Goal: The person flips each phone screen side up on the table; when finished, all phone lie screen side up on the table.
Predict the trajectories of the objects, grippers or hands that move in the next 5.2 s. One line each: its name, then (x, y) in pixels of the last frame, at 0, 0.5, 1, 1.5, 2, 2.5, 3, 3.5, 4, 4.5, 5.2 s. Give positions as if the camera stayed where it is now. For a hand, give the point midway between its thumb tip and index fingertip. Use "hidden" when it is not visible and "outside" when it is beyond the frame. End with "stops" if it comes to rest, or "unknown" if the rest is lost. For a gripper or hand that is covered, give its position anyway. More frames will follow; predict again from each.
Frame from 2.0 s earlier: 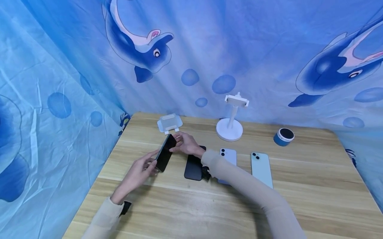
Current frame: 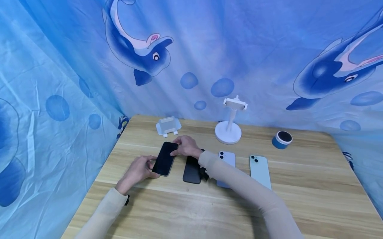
left hand: (154, 168) (154, 167) (154, 167) (167, 162) (184, 169) (194, 176) (198, 179) (198, 177) (199, 176) (198, 175) (196, 173)
right hand: (167, 149) (167, 149) (171, 146) (186, 144) (197, 149) (199, 153) (197, 154) (195, 154) (195, 154) (195, 154) (198, 153)

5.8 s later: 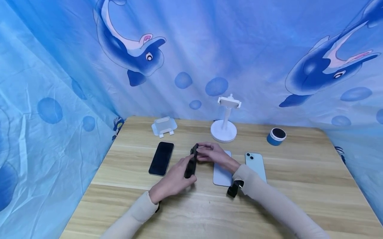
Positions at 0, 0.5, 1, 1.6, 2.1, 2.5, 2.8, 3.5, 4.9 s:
left hand: (191, 166) (188, 165) (186, 164) (181, 164) (179, 167) (179, 169) (179, 170) (181, 167) (223, 177)
right hand: (194, 148) (192, 148) (192, 152) (193, 154) (193, 154) (194, 153) (195, 153) (204, 154) (224, 154)

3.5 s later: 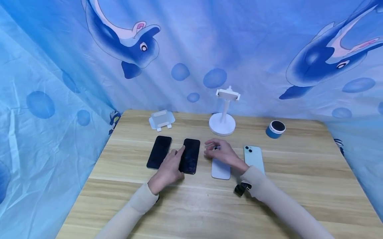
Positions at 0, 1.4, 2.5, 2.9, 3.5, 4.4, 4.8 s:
left hand: (179, 161) (221, 171) (226, 174) (227, 173) (228, 172) (225, 164) (224, 162)
right hand: (202, 148) (223, 149) (223, 148) (223, 148) (223, 146) (224, 140) (223, 144)

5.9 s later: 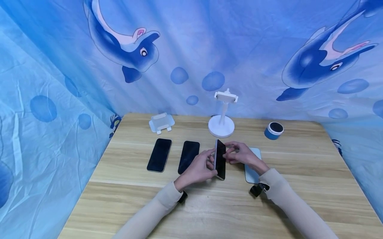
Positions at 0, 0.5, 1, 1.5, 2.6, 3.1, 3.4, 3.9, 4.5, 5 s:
left hand: (214, 161) (212, 164) (212, 168) (210, 167) (223, 165) (242, 177) (251, 183) (258, 181) (261, 179) (263, 177)
right hand: (222, 150) (222, 150) (223, 151) (224, 151) (237, 149) (247, 152) (252, 152) stops

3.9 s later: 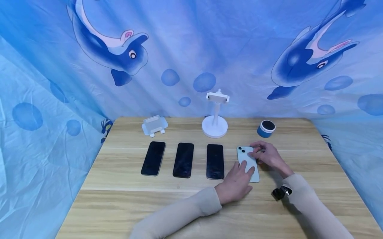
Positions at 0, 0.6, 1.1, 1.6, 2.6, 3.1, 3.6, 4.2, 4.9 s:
left hand: (252, 180) (255, 177) (257, 176) (257, 174) (255, 170) (252, 167) (251, 163) (243, 162) (238, 164)

